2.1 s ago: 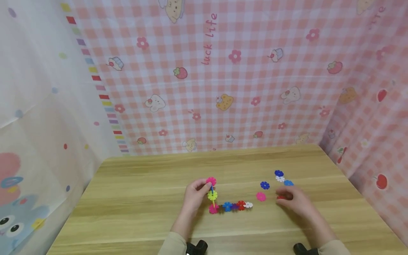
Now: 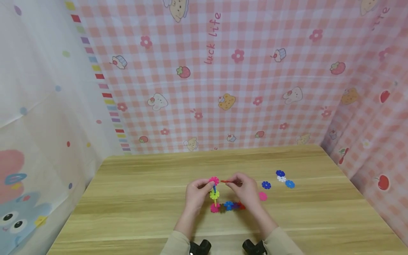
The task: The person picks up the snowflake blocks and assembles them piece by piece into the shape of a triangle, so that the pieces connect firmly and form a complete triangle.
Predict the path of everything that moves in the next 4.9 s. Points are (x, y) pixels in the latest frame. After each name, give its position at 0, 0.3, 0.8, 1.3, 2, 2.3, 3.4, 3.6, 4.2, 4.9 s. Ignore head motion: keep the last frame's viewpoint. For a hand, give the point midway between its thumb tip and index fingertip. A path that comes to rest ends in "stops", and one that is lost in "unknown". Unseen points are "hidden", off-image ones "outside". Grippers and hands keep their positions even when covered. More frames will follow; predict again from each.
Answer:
pink snowflake block: (263, 196) (263, 196) (263, 196) (263, 196) (263, 196) (263, 196) (260, 194) (251, 190) (233, 183) (231, 183)
left hand: (213, 180) (213, 180) (214, 182) (217, 179) (221, 179) (221, 180) (221, 181) (220, 181) (221, 181) (225, 182)
right hand: (225, 180) (222, 180) (222, 181) (223, 181) (235, 181) (254, 187) (256, 189) (247, 184) (230, 178) (231, 178)

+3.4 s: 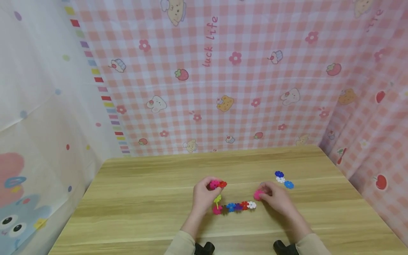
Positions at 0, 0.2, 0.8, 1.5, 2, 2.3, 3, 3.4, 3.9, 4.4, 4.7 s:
pink snowflake block: (259, 195) (250, 191) (231, 183) (230, 184) stops
right hand: (255, 190) (246, 185) (229, 179) (230, 179) (228, 180) (228, 182) (229, 179) (230, 178) (229, 180) (240, 179) (259, 177)

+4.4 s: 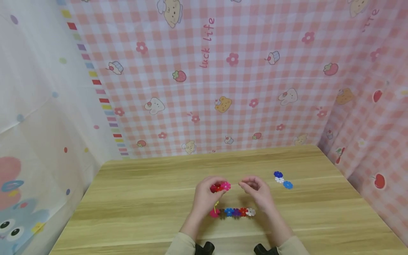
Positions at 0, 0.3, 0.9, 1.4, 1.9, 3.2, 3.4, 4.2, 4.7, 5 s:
light blue snowflake block: (288, 185) (288, 185) (288, 185) (288, 184) (288, 188) (237, 187) stops
right hand: (239, 179) (257, 178) (279, 181) (283, 181) (282, 185) (235, 181) (233, 182) stops

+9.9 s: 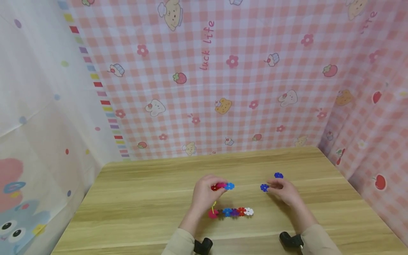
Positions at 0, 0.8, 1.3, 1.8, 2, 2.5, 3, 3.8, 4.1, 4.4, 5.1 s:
multicolored snowflake block assembly: (223, 212) (223, 212) (223, 212) (222, 212) (222, 213) (222, 214) (221, 214) (220, 217) (218, 219) stops
light blue snowflake block: (229, 186) (230, 186) (228, 186) (229, 186) (229, 186) (229, 187) (228, 187) (226, 186) (223, 187) stops
dark blue snowflake block: (265, 188) (265, 188) (261, 194) (242, 185) (239, 185) (236, 186) (235, 186) (232, 185) (230, 186) stops
right hand: (263, 184) (261, 186) (257, 188) (240, 180) (237, 180) (233, 181) (234, 179) (234, 181) (241, 179) (263, 177) (275, 174)

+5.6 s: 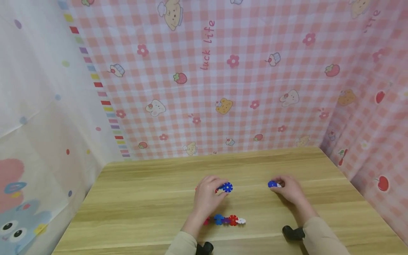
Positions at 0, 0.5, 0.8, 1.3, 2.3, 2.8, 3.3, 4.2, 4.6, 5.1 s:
dark blue snowflake block: (228, 187) (228, 187) (227, 187) (227, 188) (227, 190) (228, 190) (226, 190) (219, 188) stops
dark blue snowflake block: (273, 184) (268, 186) (252, 185) (240, 187) (236, 190) (235, 191) (234, 191) (227, 186) stops
white snowflake block: (279, 186) (275, 194) stops
right hand: (267, 182) (264, 183) (250, 182) (238, 182) (233, 184) (232, 185) (231, 184) (268, 182) (271, 189) (270, 192)

